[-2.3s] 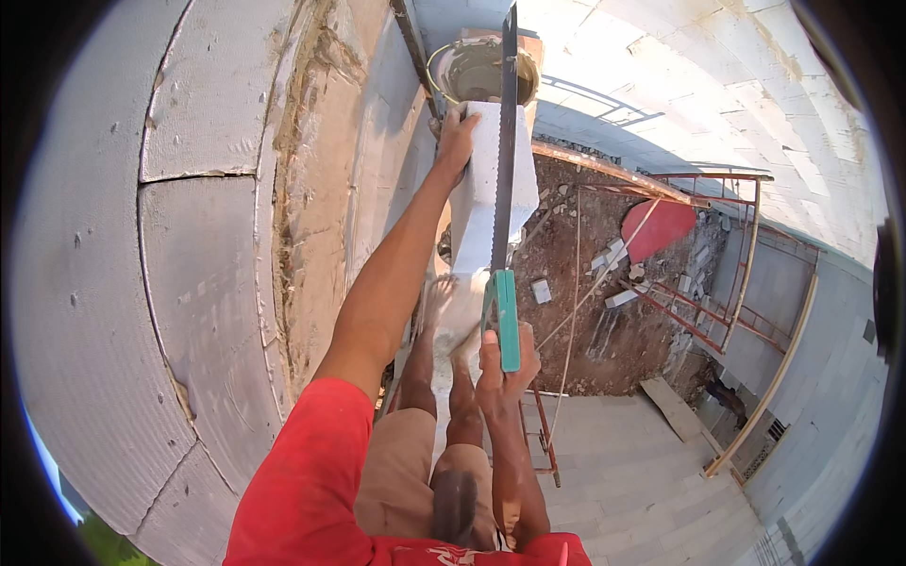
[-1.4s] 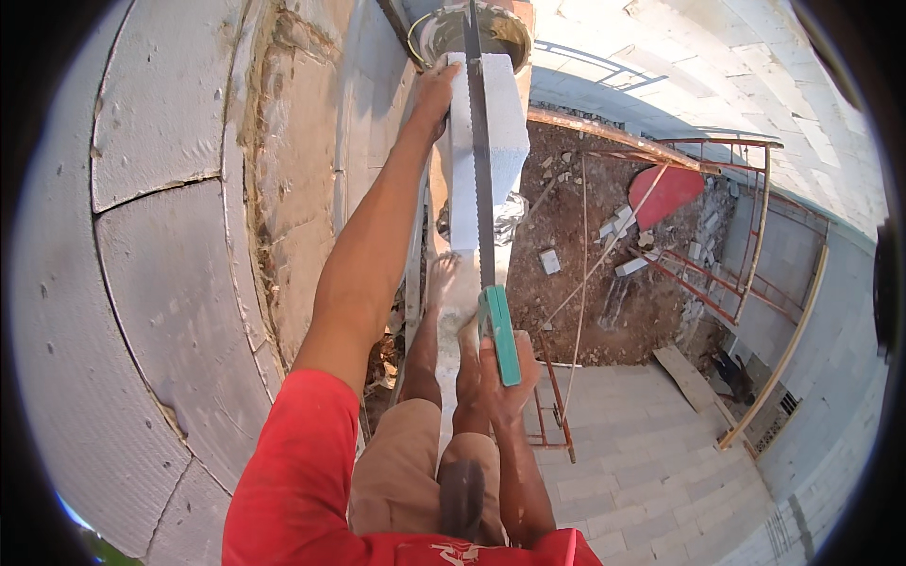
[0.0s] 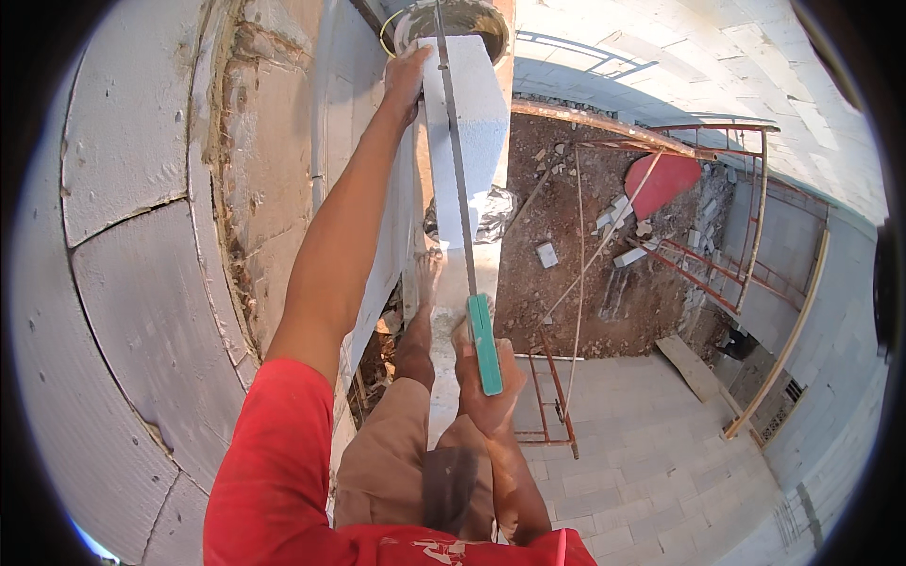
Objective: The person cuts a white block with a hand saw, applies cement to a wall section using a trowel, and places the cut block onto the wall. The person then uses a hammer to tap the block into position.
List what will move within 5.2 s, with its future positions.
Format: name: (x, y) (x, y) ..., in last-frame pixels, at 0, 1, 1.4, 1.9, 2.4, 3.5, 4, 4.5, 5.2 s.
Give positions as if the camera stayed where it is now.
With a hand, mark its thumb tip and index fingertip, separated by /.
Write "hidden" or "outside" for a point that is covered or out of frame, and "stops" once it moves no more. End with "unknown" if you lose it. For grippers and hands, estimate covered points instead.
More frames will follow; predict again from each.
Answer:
white concrete block: (471, 130) (454, 135) (439, 172) (445, 225) (461, 252) (505, 275) (554, 355) (543, 443) (454, 441)
hand saw with green handle: (464, 219) (464, 248) (550, 269) (544, 237) (554, 277) (560, 320) (540, 452) (447, 472) (398, 443)
left hand: (429, 48)/(438, 48) (406, 75)/(402, 69) (400, 123)/(391, 108) (388, 185)/(379, 162) (408, 230)/(390, 201) (440, 270)/(509, 279) (512, 348)/(541, 380) (528, 432)/(496, 465) (456, 429)/(418, 439)
right hand: (467, 348)/(477, 354) (483, 399)/(499, 394) (513, 415)/(517, 425) (470, 305)/(482, 308) (476, 329)/(487, 346) (504, 372)/(505, 371) (499, 468)/(489, 469) (429, 470)/(416, 462) (390, 445)/(386, 432)

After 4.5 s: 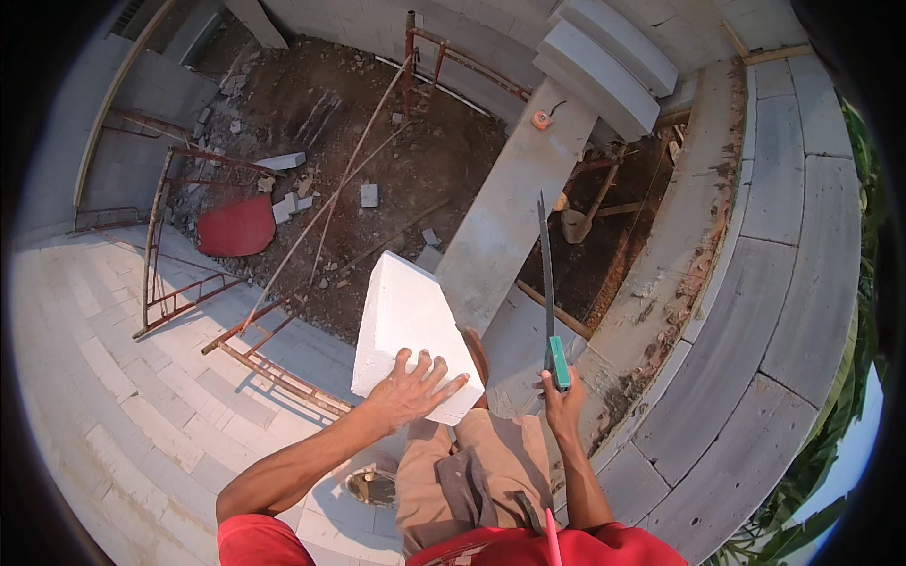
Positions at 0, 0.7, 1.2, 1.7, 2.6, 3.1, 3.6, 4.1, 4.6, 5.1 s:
white concrete block: (411, 328) (515, 319) (536, 313) (545, 247) (538, 232) (532, 234) (532, 235) (536, 242) (528, 227) (523, 223)
hand saw with green handle: (549, 297) (564, 351) (592, 298) (605, 251) (577, 250) (560, 298) (561, 296) (594, 283) (569, 280) (567, 268)
left hand: (417, 395)/(467, 376) (498, 349)/(536, 367) (508, 309)/(562, 330) (540, 202)/(525, 197) (551, 179)/(539, 183) (550, 173)/(540, 174) (556, 180)/(544, 182) (559, 181)/(546, 181) (554, 164)/(543, 154) (562, 157)/(549, 147)
right hand: (544, 371)/(549, 376) (541, 422)/(537, 421) (554, 351)/(561, 350) (568, 291)/(576, 290) (566, 332)/(561, 338) (552, 392)/(548, 392) (550, 397)/(552, 394) (524, 323)/(550, 316) (491, 276)/(535, 281) (487, 256)/(523, 267)

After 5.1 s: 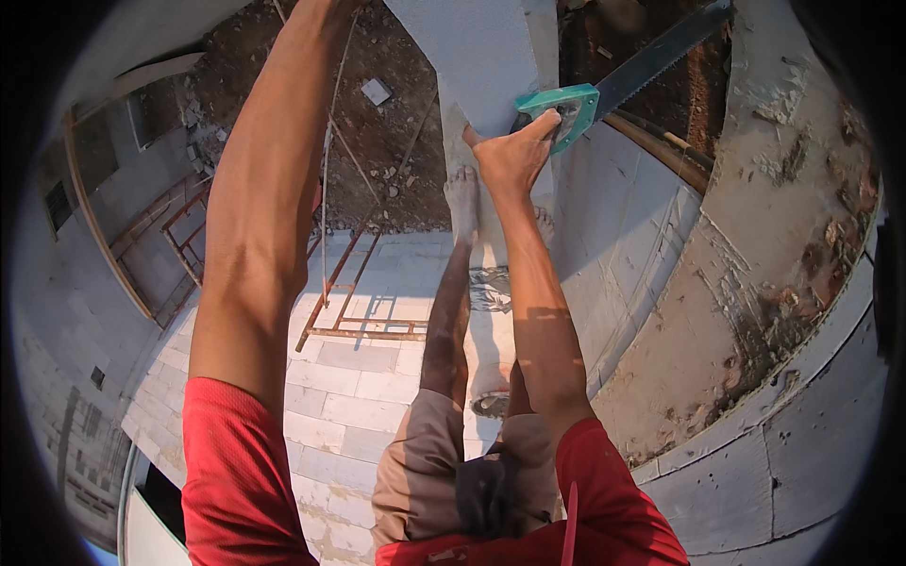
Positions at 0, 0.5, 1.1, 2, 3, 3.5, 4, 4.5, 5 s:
white concrete block: (478, 50) (437, 17) (499, 88) (508, 136) (505, 164) stops
hand saw with green handle: (616, 88) (604, 85) (590, 193) (643, 213) (531, 171) (525, 171) (536, 165) (531, 92) (528, 81)
left hand: outside (513, 44)/(366, 55) outside (547, 49)/(481, 1) (490, 67)/(479, 49) stops
right hand: (464, 128)/(534, 115) (458, 196)/(519, 180) (519, 292)/(545, 269) (607, 328)/(620, 316) (541, 294)/(546, 267) (533, 277)/(529, 266) (554, 293)/(533, 293) (561, 183)/(540, 205) (553, 157)/(534, 173)

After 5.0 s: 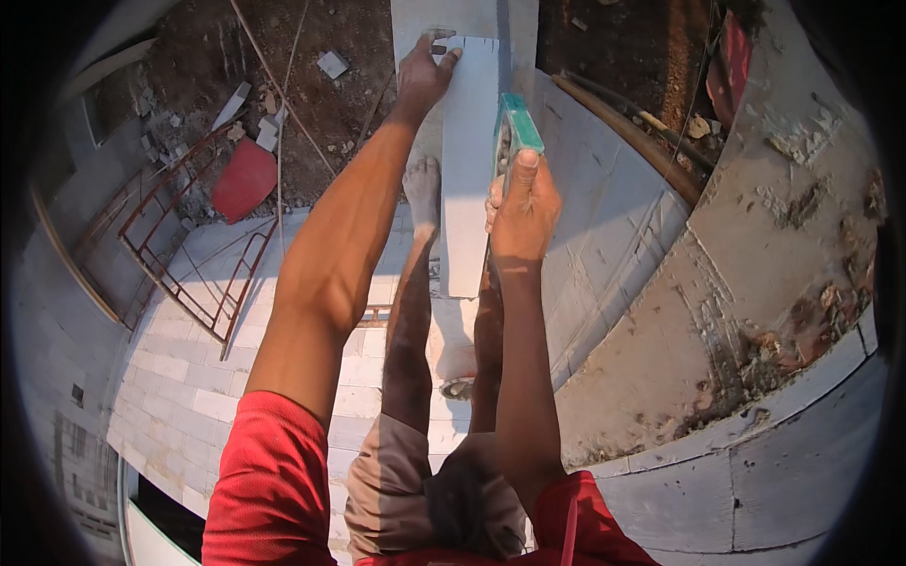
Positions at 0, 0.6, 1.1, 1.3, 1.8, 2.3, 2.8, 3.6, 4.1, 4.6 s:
white concrete block: (469, 158) (469, 159) (466, 155) (467, 154) (469, 153) (470, 152) (461, 129) (469, 153) stops
hand saw with green handle: (507, 78) (508, 186) (498, 138) (503, 147) (483, 167) (487, 185) (485, 116) (513, 194) (498, 184) (496, 193)
right hand: (533, 179)/(507, 187) (520, 286)/(509, 255) (490, 246)/(488, 227) (499, 269)/(496, 242) (480, 296)/(473, 286) (477, 296)/(490, 246) (470, 229)/(483, 191) (521, 339)/(504, 305) (489, 330)/(492, 310) (474, 264)/(501, 220)

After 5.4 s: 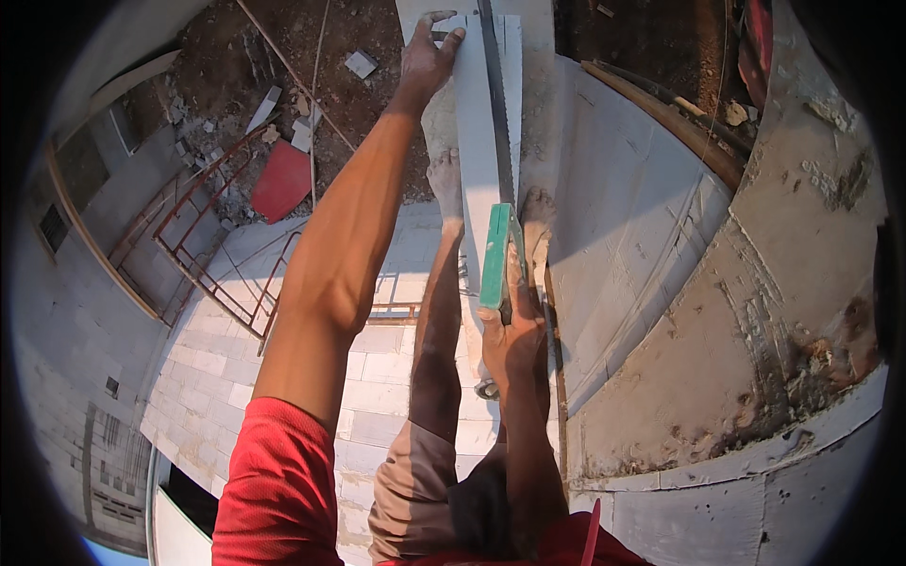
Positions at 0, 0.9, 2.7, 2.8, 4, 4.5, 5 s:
hand saw with green handle: (503, 156) (527, 120) (509, 83) (510, 92) (502, 178) (512, 92) (496, 165)
right hand: (470, 259)/(517, 207) (503, 241)/(544, 189) (541, 128)/(510, 139) (537, 158)/(514, 153) (484, 329)/(509, 272) (492, 194)/(516, 150) (488, 285)/(501, 237)

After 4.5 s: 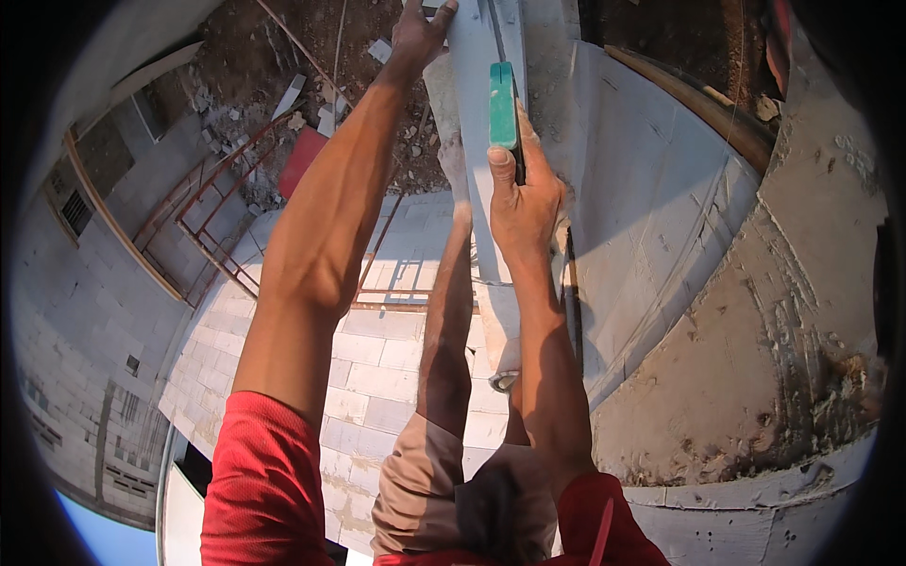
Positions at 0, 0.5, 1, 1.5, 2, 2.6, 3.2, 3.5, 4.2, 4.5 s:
white concrete block: (478, 113) (491, 115) (493, 92) (497, 107) (487, 107) (498, 127) (493, 122) (498, 120) stops
hand saw with green handle: (500, 57) (491, 139) (481, 77) (497, 113) (491, 103) (529, 113) (516, 113) (524, 121) (483, 117) (479, 127)
right hand: (478, 166)/(513, 121) (479, 268)/(501, 217) (455, 180)/(498, 129) (474, 217)/(510, 166) (473, 210)/(513, 154) (566, 220)/(542, 213) (511, 227)/(529, 187) (520, 239)/(536, 210) (474, 238)/(498, 187) (461, 264)/(498, 212)

